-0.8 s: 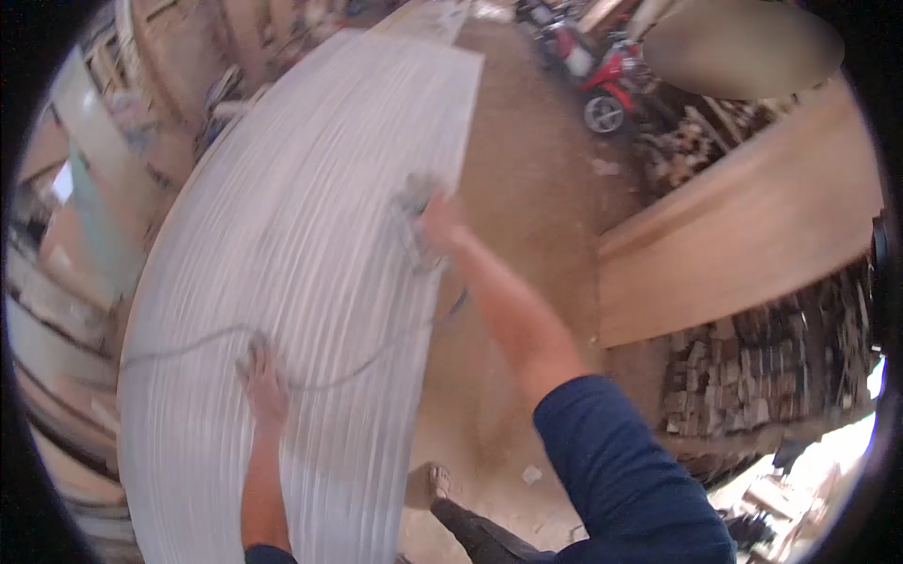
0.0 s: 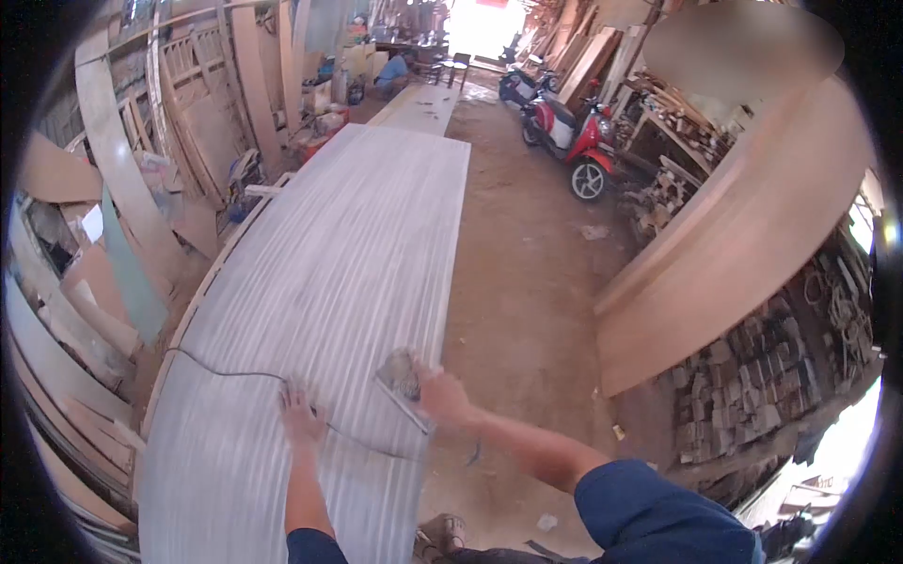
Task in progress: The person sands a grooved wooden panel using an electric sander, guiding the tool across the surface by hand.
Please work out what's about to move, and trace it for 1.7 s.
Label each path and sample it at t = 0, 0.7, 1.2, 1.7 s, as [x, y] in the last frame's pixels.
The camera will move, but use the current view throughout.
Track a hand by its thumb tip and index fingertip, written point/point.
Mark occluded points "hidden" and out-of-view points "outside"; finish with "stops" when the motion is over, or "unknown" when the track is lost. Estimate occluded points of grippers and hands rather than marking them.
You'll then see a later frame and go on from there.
gray corded electric sander: [405, 388] [408, 382] [443, 256] [446, 209]
left hand: [322, 409]/[303, 385] [305, 406]/[292, 389] [338, 341]/[317, 328] [356, 293]/[337, 280]
right hand: [411, 402]/[418, 353] [414, 394]/[424, 346] [441, 257]/[460, 223] [439, 207]/[453, 183]

